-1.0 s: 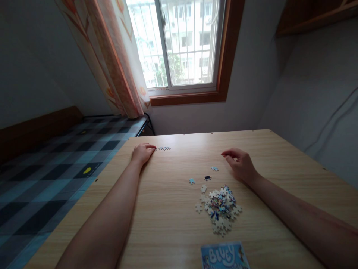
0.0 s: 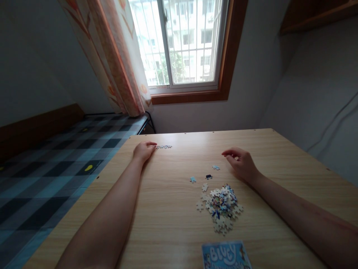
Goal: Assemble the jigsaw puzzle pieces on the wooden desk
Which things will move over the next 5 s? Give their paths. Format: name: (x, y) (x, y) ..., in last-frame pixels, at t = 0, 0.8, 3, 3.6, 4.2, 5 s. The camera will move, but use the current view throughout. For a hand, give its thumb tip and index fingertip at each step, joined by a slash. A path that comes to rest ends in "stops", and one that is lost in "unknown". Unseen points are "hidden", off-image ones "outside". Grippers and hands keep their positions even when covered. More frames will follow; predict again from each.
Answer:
light blue puzzle piece: (216, 167) (216, 167) hidden (152, 148) stops
left hand: (155, 146)/(156, 145) (152, 141)/(151, 143) (151, 159)/(152, 156) (148, 149)/(152, 147) (152, 148)/(152, 147) (152, 147)/(153, 147)
right hand: (227, 156)/(222, 156) (225, 158)/(219, 159) (224, 162)/(216, 164) (224, 163)/(218, 166) stops

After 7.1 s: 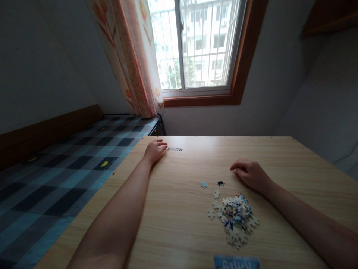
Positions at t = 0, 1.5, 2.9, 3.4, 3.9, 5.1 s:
turquoise puzzle piece: (204, 185) (204, 185) (182, 156) (181, 156) stops
left hand: (166, 146)/(166, 145) (191, 160)/(191, 162) (182, 161)/(183, 158) (184, 162)/(182, 158) (183, 161)/(179, 157) (184, 159)/(180, 154)

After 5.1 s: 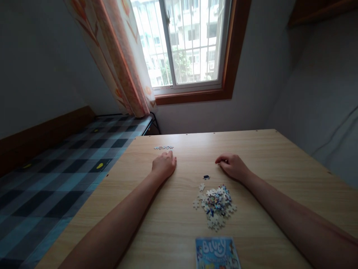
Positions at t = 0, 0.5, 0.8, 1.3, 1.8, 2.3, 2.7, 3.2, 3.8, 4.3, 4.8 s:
left hand: (174, 157)/(171, 153) (190, 169)/(184, 174) (198, 181)/(188, 187) (201, 194)/(186, 196) (200, 191)/(186, 195) (196, 186)/(186, 191) (199, 194)/(190, 188) (173, 169)/(172, 170) (163, 157)/(164, 157) (164, 156)/(167, 156) (160, 154)/(164, 151)
right hand: (222, 162)/(216, 165) (223, 164)/(215, 165) (221, 165)/(215, 167) (219, 168)/(212, 171) (209, 198)/(214, 201) (211, 190)/(216, 195) (225, 159)/(223, 160) stops

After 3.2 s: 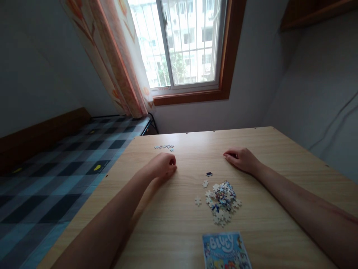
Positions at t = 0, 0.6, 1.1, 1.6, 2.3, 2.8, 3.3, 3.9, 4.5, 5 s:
left hand: (175, 168)/(174, 168) (163, 156)/(165, 156) (165, 155)/(168, 156) (161, 153)/(164, 151) (165, 155)/(168, 153) (166, 156)/(169, 154) (166, 155)/(169, 153) (165, 155)/(170, 153) (160, 154)/(165, 150) (172, 155)/(171, 148)

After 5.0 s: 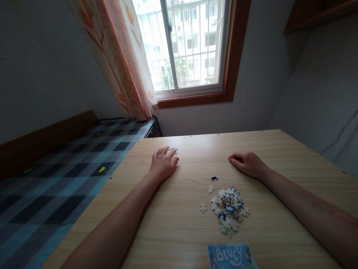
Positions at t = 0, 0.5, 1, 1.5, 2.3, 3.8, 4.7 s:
left hand: (176, 158)/(175, 150) (177, 159)/(176, 153) (172, 156)/(171, 152) (172, 156)/(172, 153) (185, 162)/(176, 170) (188, 170)/(178, 176) (213, 190)/(215, 193)
right hand: (231, 160)/(229, 161) (231, 160)/(229, 161) (231, 160)/(229, 162) (231, 160)/(229, 161) (231, 173)/(229, 173) (235, 169)/(231, 166) (245, 152)/(240, 151)

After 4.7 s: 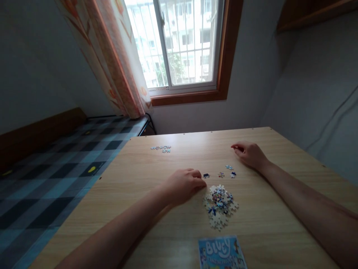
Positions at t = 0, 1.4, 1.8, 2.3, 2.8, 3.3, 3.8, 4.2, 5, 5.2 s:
white-backed puzzle piece: (204, 185) (158, 154) stops
left hand: (205, 187)/(206, 189) (159, 154)/(159, 156) (153, 155)/(155, 153) (156, 153)/(159, 154) (158, 155)/(160, 156) (158, 155)/(162, 154) (159, 155)/(162, 155) (158, 154)/(161, 153) (155, 153)/(157, 150) (145, 151)/(148, 147)

